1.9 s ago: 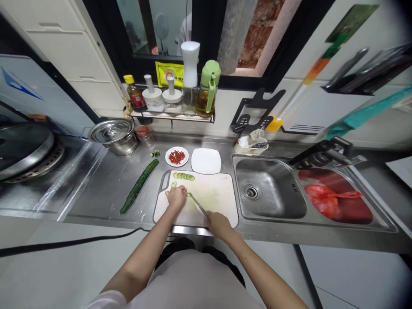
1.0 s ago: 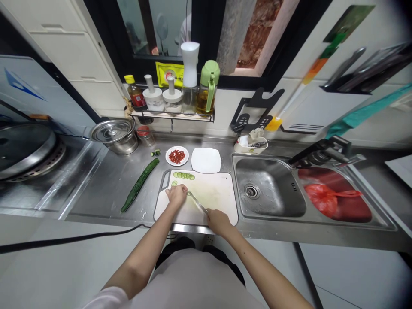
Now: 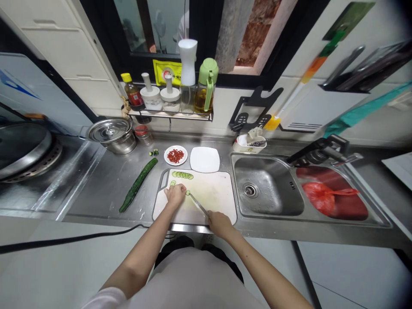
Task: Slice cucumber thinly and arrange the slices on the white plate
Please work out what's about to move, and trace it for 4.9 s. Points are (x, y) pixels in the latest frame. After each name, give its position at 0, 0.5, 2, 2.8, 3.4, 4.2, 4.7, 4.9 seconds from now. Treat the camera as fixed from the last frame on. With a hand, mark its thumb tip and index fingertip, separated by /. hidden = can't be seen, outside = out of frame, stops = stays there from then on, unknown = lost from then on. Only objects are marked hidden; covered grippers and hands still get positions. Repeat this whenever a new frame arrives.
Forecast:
kitchen knife with black handle: (203, 210) (201, 209) (236, 204) (221, 204) (214, 208) (205, 208) stops
thin cucumber slice: (191, 177) (191, 177) (192, 177) (192, 190) (189, 192) stops
left hand: (183, 190)/(186, 190) (184, 190)/(186, 191) (189, 177)/(190, 174) (192, 190)/(191, 188) (189, 187)/(193, 187) (189, 194)/(189, 190) stops
right hand: (210, 217)/(208, 217) (208, 215)/(206, 215) (234, 201)/(232, 203) (222, 204)/(221, 207) (217, 211)/(216, 214) (211, 214)/(210, 216) stops

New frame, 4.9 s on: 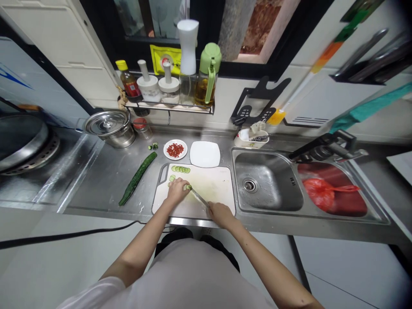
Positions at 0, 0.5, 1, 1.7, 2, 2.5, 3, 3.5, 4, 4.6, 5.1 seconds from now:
kitchen knife with black handle: (203, 202) (203, 202) (203, 202) (203, 202) (203, 202) (204, 202) (206, 205) (209, 207) (208, 205) (219, 193) (217, 193)
thin cucumber slice: (188, 187) (187, 188) (186, 188) (186, 188) (186, 187) (186, 187) (189, 188) (190, 192) (172, 192) (170, 186) (171, 182)
left hand: (188, 189)/(189, 185) (188, 189)/(189, 186) (188, 189)/(189, 185) (188, 189)/(189, 185) (188, 188)/(189, 185) (189, 189)/(188, 185) (188, 189)/(187, 186) (188, 190)/(189, 190) (171, 190)/(171, 189) (169, 186)/(170, 183) (169, 182)/(170, 180)
right hand: (210, 208)/(208, 209) (209, 207)/(208, 207) (211, 207)/(208, 207) (212, 208)/(209, 208) (211, 207)/(209, 207) (211, 208)/(209, 208) (214, 212)/(212, 212) (217, 216)/(215, 215) (214, 211)/(213, 213) (217, 192)/(214, 194) (216, 193)/(214, 196)

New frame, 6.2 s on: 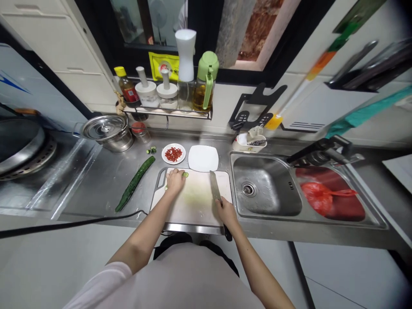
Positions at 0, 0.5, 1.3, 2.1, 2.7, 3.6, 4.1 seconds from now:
kitchen knife with black handle: (218, 197) (215, 195) (213, 199) (205, 210) (204, 210) (202, 205) (202, 206)
thin cucumber slice: (186, 175) (186, 176) (192, 193) stops
left hand: (184, 176)/(185, 172) (182, 177)/(185, 176) (192, 193)/(191, 191) (186, 187)/(188, 187) stops
right hand: (217, 200)/(215, 202) (215, 202)/(218, 196) (212, 204)/(215, 198) (209, 215)/(209, 217) (209, 215)/(209, 216) (208, 213)/(207, 213) (209, 214)/(207, 213)

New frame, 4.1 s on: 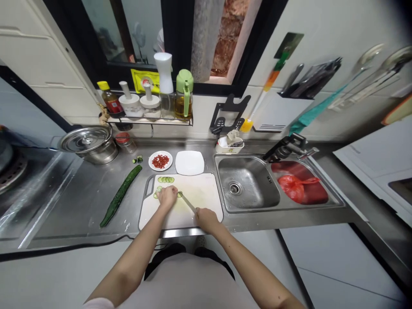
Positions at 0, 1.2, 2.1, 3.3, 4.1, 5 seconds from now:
kitchen knife with black handle: (192, 208) (192, 209) (201, 216) (202, 211) stops
thin cucumber slice: (180, 195) (180, 195) (180, 194) (157, 194) hidden (156, 199)
left hand: (175, 192)/(177, 192) (175, 191)/(177, 192) (178, 193)/(179, 193) (153, 196)/(155, 195) (171, 181)/(171, 177) (173, 184)/(173, 180)
right hand: (198, 214)/(197, 214) (198, 214)/(197, 215) (206, 221)/(204, 223) (205, 215)/(206, 218) stops

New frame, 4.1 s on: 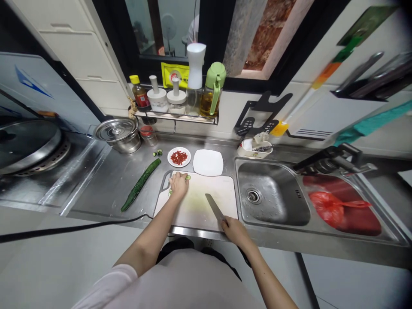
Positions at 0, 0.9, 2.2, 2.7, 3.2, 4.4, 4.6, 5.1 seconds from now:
kitchen knife with black handle: (220, 216) (217, 213) (206, 210) (206, 210) (206, 209) (206, 209) (208, 212) (209, 212)
thin cucumber slice: (188, 178) (192, 182) (196, 194) stops
left hand: (187, 179)/(188, 175) (189, 182)/(190, 179) (191, 190)/(193, 189) stops
right hand: (223, 221)/(221, 224) (221, 219)/(219, 222) (211, 217)/(210, 217) (211, 217)/(211, 216) (212, 216)/(211, 216) (213, 218)/(211, 217) (215, 221)/(214, 219) (215, 221)/(214, 220)

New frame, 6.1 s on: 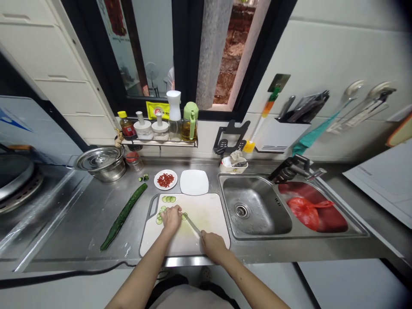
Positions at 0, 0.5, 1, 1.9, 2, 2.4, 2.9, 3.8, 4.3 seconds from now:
kitchen knife with black handle: (198, 231) (201, 235) (209, 228) (208, 227) (207, 227) (207, 228) (208, 229) (204, 230) (198, 232)
thin cucumber slice: (184, 216) (184, 216) (185, 215) (158, 222) stops
thin cucumber slice: (173, 199) (173, 199) (173, 199) (173, 199) (173, 199) (173, 199) (172, 198) (184, 213) (184, 215)
left hand: (180, 212)/(181, 211) (180, 211)/(181, 211) (182, 215)/(184, 213) (156, 221)/(158, 219) (156, 222)/(157, 218) (155, 222)/(157, 218) (170, 200)/(170, 195) (181, 212)/(182, 210) (179, 210)/(181, 209)
right hand: (204, 237)/(203, 237) (209, 243)/(207, 242) (212, 231)/(212, 234) (209, 229)/(210, 234) (208, 229)/(209, 234) (208, 230)/(210, 235) (210, 232)/(210, 236) (206, 232)/(207, 237) (202, 236)/(203, 240)

